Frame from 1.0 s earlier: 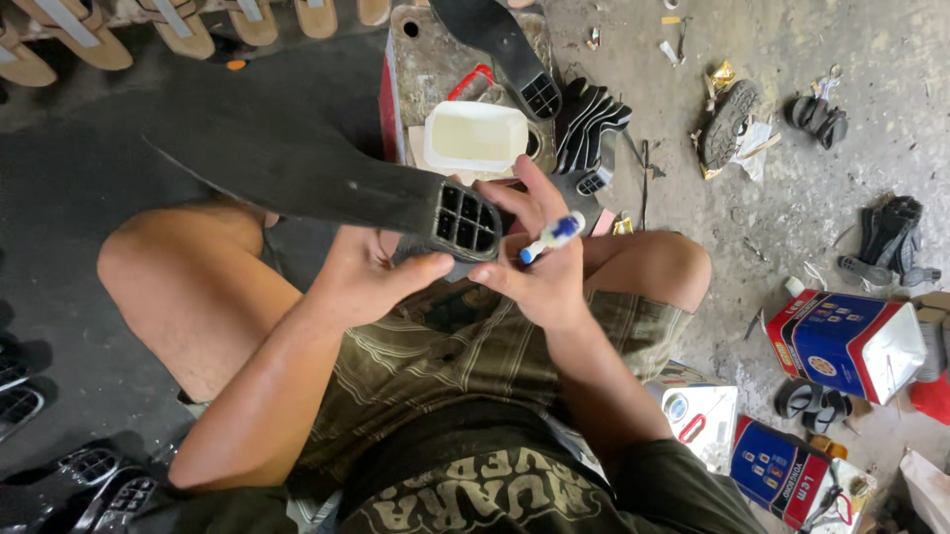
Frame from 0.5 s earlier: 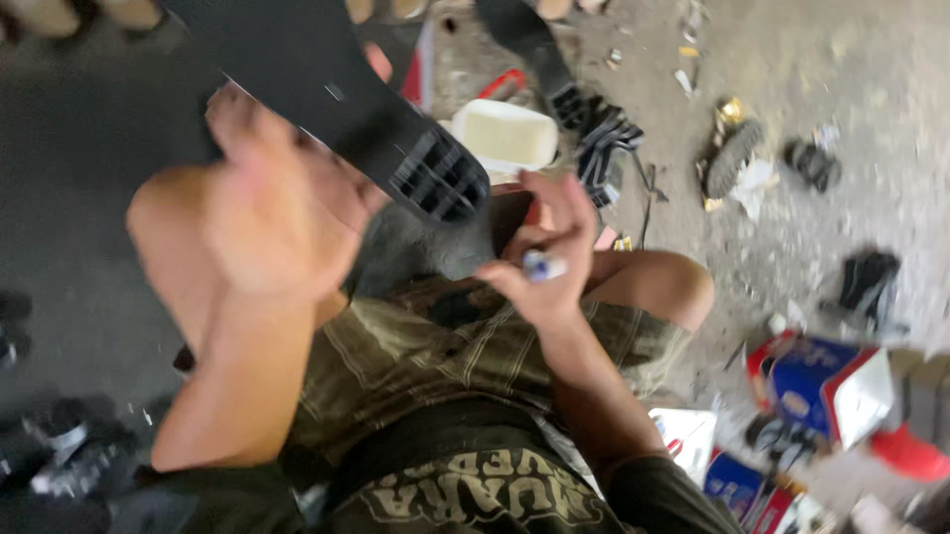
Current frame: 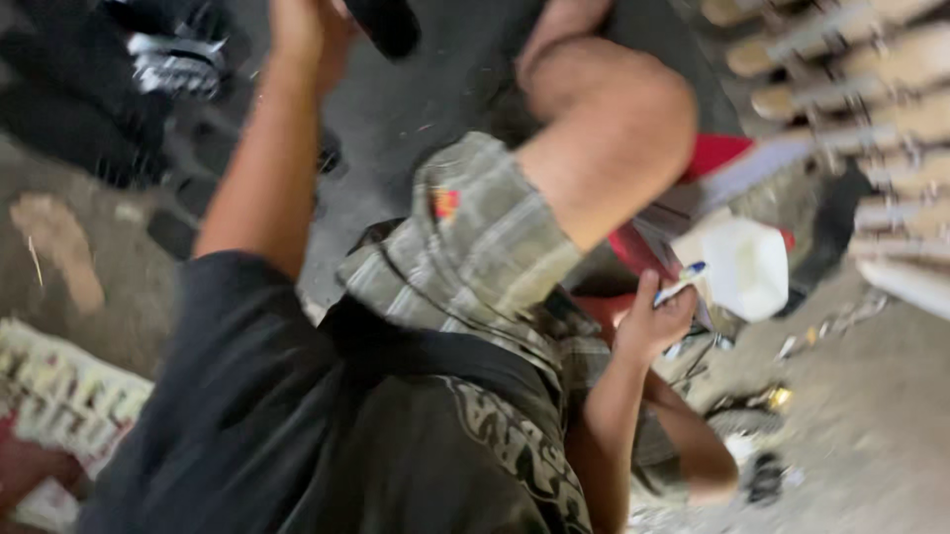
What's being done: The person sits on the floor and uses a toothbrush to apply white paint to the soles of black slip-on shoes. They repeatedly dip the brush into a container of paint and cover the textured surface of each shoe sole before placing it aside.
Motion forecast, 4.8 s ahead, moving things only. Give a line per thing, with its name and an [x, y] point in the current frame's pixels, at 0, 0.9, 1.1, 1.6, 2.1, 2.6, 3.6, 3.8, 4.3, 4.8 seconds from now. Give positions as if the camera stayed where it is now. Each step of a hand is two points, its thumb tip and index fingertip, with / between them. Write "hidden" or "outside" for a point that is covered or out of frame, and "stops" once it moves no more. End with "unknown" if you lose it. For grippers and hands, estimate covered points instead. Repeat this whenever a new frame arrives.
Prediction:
white and blue toothbrush: [677, 285] [767, 332] [861, 330] [852, 287] [802, 308] [796, 311] [783, 318] [782, 317] [733, 326] [755, 343]
black shoe sole with grid heel: [828, 230] [828, 230] [828, 230] [830, 230] [736, 153] [683, 188] [698, 297] [687, 305] [692, 271] [686, 264]
left hand: outside outside outside [753, 249]/[795, 210] [840, 164]/[844, 182] [777, 189]/[757, 224] [837, 248]/[785, 302] [825, 247]/[775, 302] [825, 193]/[790, 268] [767, 150]/[816, 277]
right hand: [649, 273]/[667, 278] [738, 314]/[744, 322] [820, 314]/[831, 319] [813, 274]/[849, 288] [765, 321]/[783, 304] [733, 287]/[736, 270] [779, 339]/[800, 342] [774, 344]/[790, 344] [741, 350]/[759, 346] [759, 366]/[776, 362]

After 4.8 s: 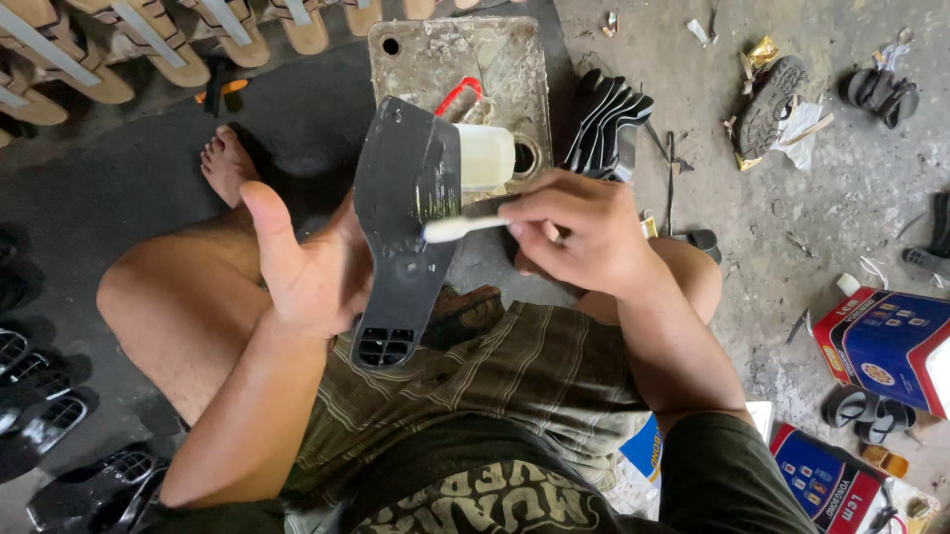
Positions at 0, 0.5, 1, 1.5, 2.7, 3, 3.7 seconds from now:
white and blue toothbrush: [481, 224] [498, 188] [469, 254] [523, 163] [466, 191] [445, 243] [443, 225]
black shoe sole with grid heel: [408, 230] [413, 239] [376, 174] [355, 186] [412, 208] [405, 200] [401, 193]
left hand: [242, 193]/[410, 162] [249, 200]/[419, 169] [232, 178]/[360, 151] [198, 169]/[337, 123] [227, 189]/[418, 154] [230, 202]/[398, 138] [231, 204]/[376, 124]
right hand: [513, 224]/[507, 213] [534, 190]/[531, 181] [438, 284]/[448, 254] [515, 183]/[523, 162] [500, 212]/[494, 196] [479, 236]/[472, 225] [475, 224]/[468, 213]

